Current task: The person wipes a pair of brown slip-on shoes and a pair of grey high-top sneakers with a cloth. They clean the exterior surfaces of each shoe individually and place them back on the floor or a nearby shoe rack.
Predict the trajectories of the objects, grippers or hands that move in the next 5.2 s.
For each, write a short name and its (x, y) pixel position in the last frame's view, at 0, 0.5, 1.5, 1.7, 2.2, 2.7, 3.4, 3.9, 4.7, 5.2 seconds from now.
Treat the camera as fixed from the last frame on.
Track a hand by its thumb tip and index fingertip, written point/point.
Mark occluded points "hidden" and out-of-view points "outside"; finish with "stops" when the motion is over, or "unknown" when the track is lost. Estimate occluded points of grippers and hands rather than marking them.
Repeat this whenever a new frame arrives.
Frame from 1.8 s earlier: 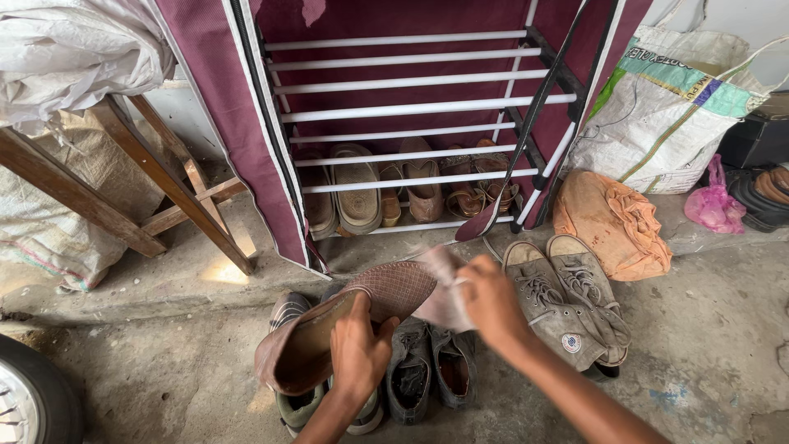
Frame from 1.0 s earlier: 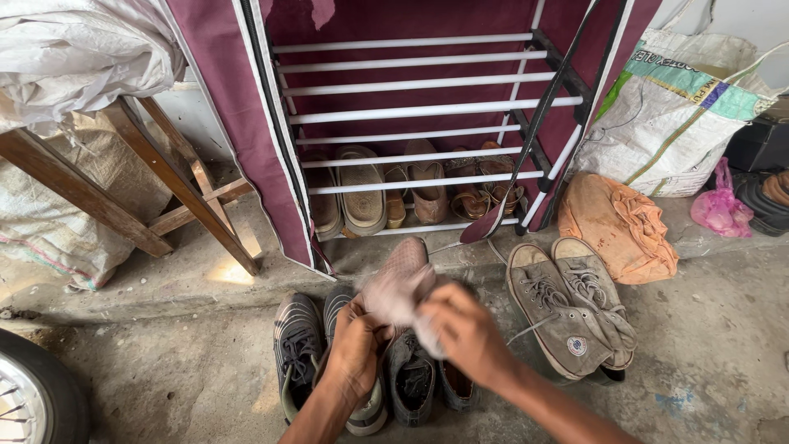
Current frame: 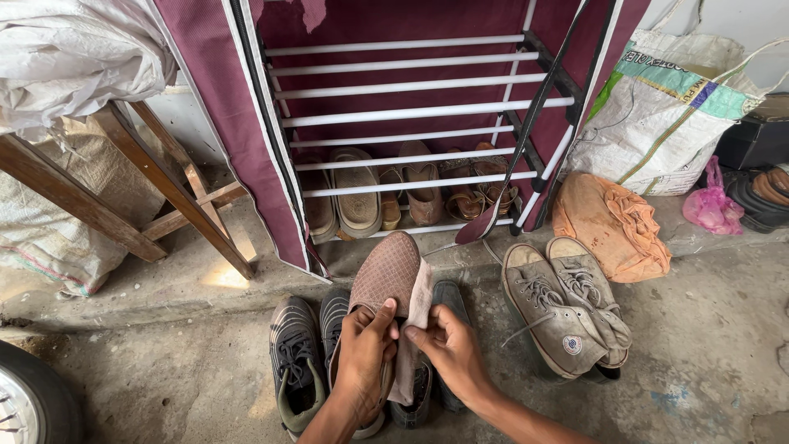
brown woven slip-on shoe: (380, 302) (409, 290) (412, 307) (408, 313) (413, 313) (392, 284) (399, 277) (409, 327) (375, 311) (388, 326)
pale pink cloth: (414, 323) (431, 332) (437, 270) (434, 267) (443, 283) (413, 311) (414, 316) (404, 293) (377, 301) (399, 320)
left hand: (385, 303)/(380, 322) (428, 333)/(405, 325) (397, 344)/(395, 338) (403, 343)/(402, 340) (401, 340)/(386, 350) (384, 331)/(389, 329) (400, 331)/(402, 338) (401, 331)/(402, 324) (379, 314)/(373, 291) (385, 329)/(385, 319)
right hand: (412, 334)/(416, 327) (432, 313)/(430, 330) (462, 275)/(447, 262) (456, 296)/(440, 277) (463, 285)/(446, 282) (424, 333)/(412, 321) (434, 323)/(411, 299) (428, 314)/(419, 301) (421, 320)/(408, 314) (430, 312)/(412, 302)

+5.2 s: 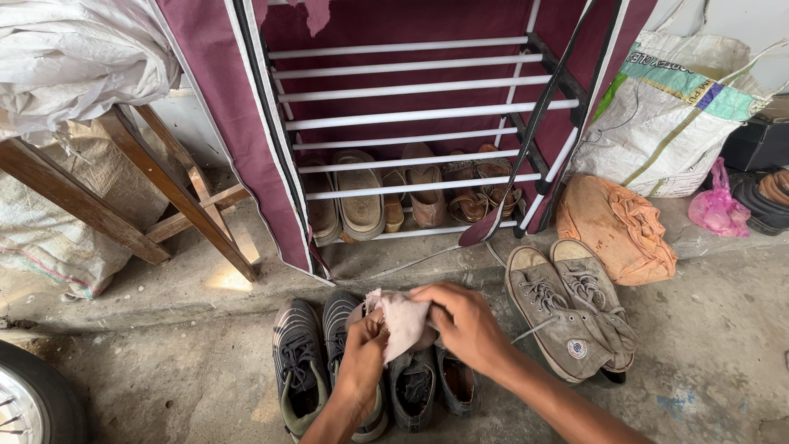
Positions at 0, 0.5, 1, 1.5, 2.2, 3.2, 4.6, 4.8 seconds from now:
brown woven slip-on shoe: (388, 327) (388, 321) (397, 339) (389, 312) (403, 359) (382, 317) (420, 365) (404, 345)
pale pink cloth: (399, 321) (415, 300) (399, 307) (418, 342) (400, 300) (409, 319) (389, 294) (379, 301)
left hand: (385, 329)/(386, 320) (384, 309)/(397, 316) (400, 325)/(407, 311) (366, 288)/(386, 282) (381, 315)/(391, 302) (354, 292)/(367, 283) (403, 329)/(414, 328) (379, 320)/(386, 305)
right hand: (431, 313)/(413, 303) (448, 299)/(437, 292) (436, 306)/(426, 294) (433, 323)/(424, 314) (419, 313)/(412, 292) (417, 342)/(419, 326) (420, 318)/(400, 296) (431, 329)/(411, 306)

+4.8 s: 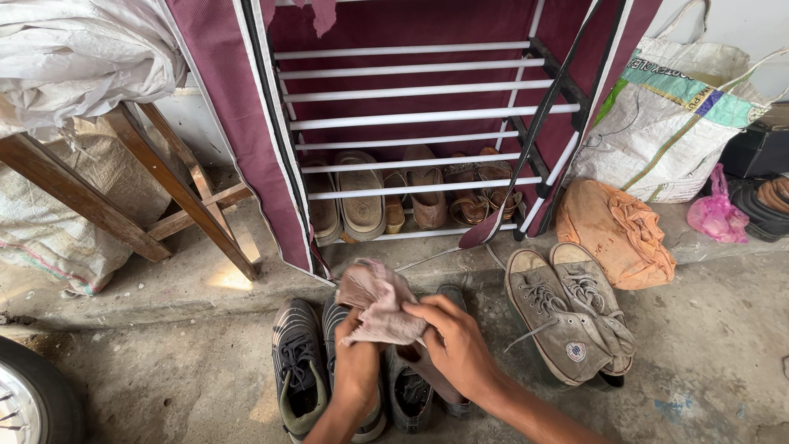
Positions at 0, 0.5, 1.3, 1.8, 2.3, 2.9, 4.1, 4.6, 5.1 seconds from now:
brown woven slip-on shoe: (404, 348) (387, 317) (362, 308) (376, 300) (354, 290) (340, 297) (319, 305) (333, 302) (322, 329)
pale pink cloth: (380, 303) (415, 316) (412, 335) (420, 330) (421, 318) (426, 326) (389, 308) (440, 304) (396, 297)
left hand: (380, 322)/(387, 307) (391, 323)/(394, 337) (340, 294)/(360, 303) (372, 297)/(382, 309) (389, 333)/(394, 317) (370, 320)/(368, 311) (362, 302)/(355, 296) (353, 297)/(349, 300) (371, 320)/(367, 310)
right hand: (431, 332)/(411, 308) (420, 317)/(413, 307) (408, 357)/(421, 308) (426, 341)/(435, 321) (422, 326)/(427, 298) (441, 339)/(435, 325) (428, 326)/(405, 314) (453, 318)/(441, 302) (434, 339)/(405, 320)

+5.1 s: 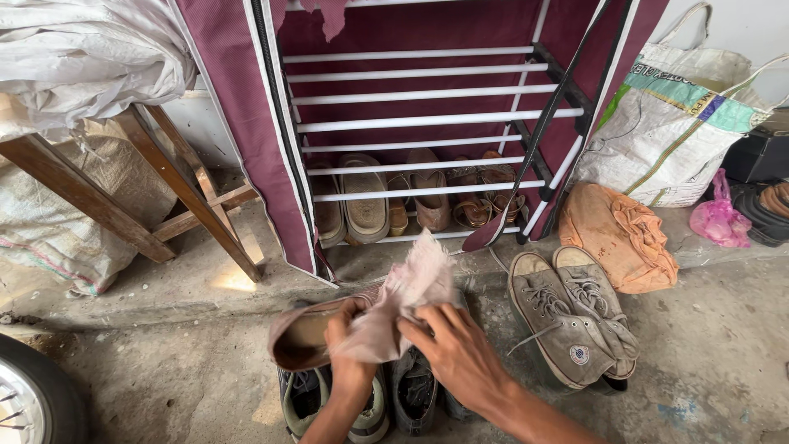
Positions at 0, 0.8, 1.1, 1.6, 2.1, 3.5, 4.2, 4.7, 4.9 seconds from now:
brown woven slip-on shoe: (327, 329) (357, 311) (390, 325) (422, 327) (404, 298) (414, 195) (415, 183) (405, 173) (406, 169)
brown woven slip-on shoe: (429, 190) (429, 190) (429, 190) (429, 190) (429, 190) (450, 183) (448, 180) (438, 172) (438, 168)
pale pink cloth: (401, 298) (414, 338) (403, 395) (458, 378) (452, 321) (467, 248) (460, 247) (452, 235) (450, 233)
left hand: (376, 320)/(371, 311) (359, 294)/(355, 300) (384, 315)/(382, 323) (404, 328)/(379, 334) (388, 331)/(381, 320) (401, 208)/(396, 208) (429, 224)/(406, 205) (405, 196)/(401, 193) (410, 212)/(405, 200)
right hand: (438, 340)/(409, 321) (421, 343)/(426, 343) (395, 373)/(401, 374) (443, 329)/(448, 335) (433, 283)/(432, 287) (466, 219)/(462, 209) (455, 223)/(452, 213) (444, 209)/(439, 199) (443, 209)/(439, 201)

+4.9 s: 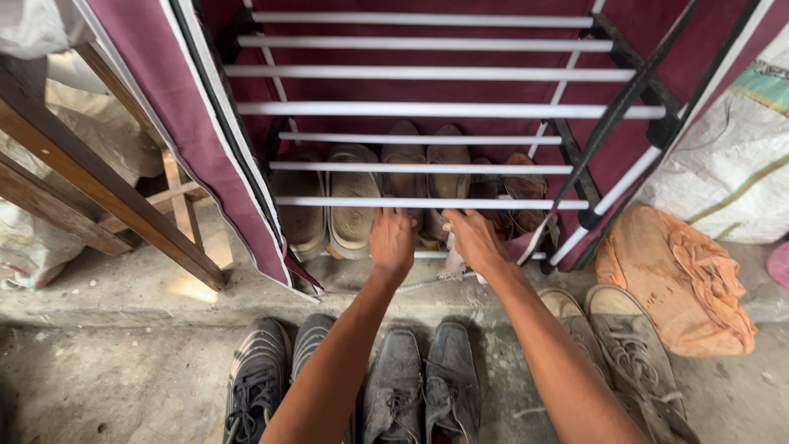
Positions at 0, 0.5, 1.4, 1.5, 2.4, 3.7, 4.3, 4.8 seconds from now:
brown woven slip-on shoe: (403, 175) (397, 175) (404, 195) stops
brown woven slip-on shoe: (448, 175) (443, 174) (452, 199) stops
pale pink cloth: (456, 257) (459, 258) (482, 367) (459, 386) (541, 311) (553, 339) (556, 314) (361, 359)
grey high-top sneaker: (577, 345) (577, 345) (577, 345) (577, 345) (577, 345) (536, 344) (392, 338) (379, 323)
left hand: (408, 226)/(403, 209) (413, 242)/(397, 209) (353, 432)/(329, 416) (342, 442)/(321, 423) outside outside (327, 426)/(348, 413) (304, 390)/(327, 354)
right hand: (450, 226)/(446, 215) (456, 223)/(469, 200) (470, 339)/(466, 312) (444, 357)/(448, 322) (558, 311)/(548, 283) (567, 330)/(562, 303) (568, 334)/(572, 283) (394, 389)/(354, 392)

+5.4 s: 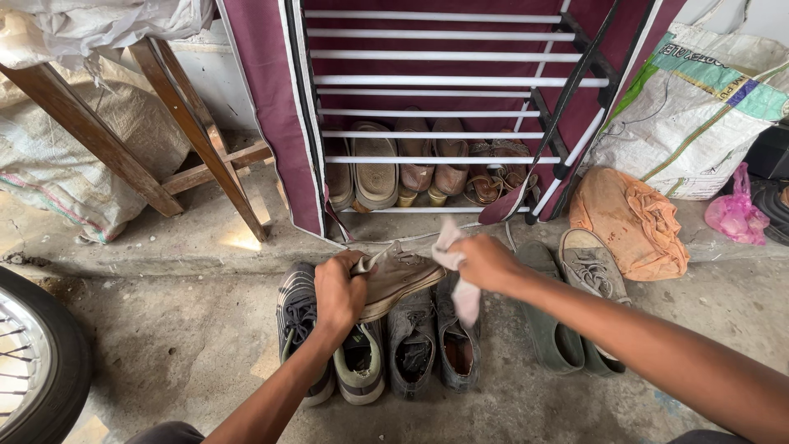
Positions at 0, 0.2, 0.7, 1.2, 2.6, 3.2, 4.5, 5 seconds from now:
pale pink cloth: (456, 265) (423, 265) (455, 263) (452, 295) (489, 306) (454, 302) (506, 270) (413, 324)
grey high-top sneaker: (388, 281) (386, 281) (394, 281) (399, 286) (418, 308) (413, 303) (403, 287) (404, 293)
left hand: (355, 274)/(371, 267) (361, 275)/(371, 266) (357, 273)/(372, 266) (355, 286)/(374, 276) (372, 300)/(386, 283) (393, 300)/(394, 285) (355, 283)/(366, 277) (372, 290)/(383, 284)
right hand: (471, 266)/(450, 250) (434, 261)/(418, 245) (461, 271)/(438, 263) (448, 279)/(430, 263) (506, 293)/(496, 302) (461, 276)/(430, 270) (504, 264)/(493, 252) (418, 309)/(400, 304)

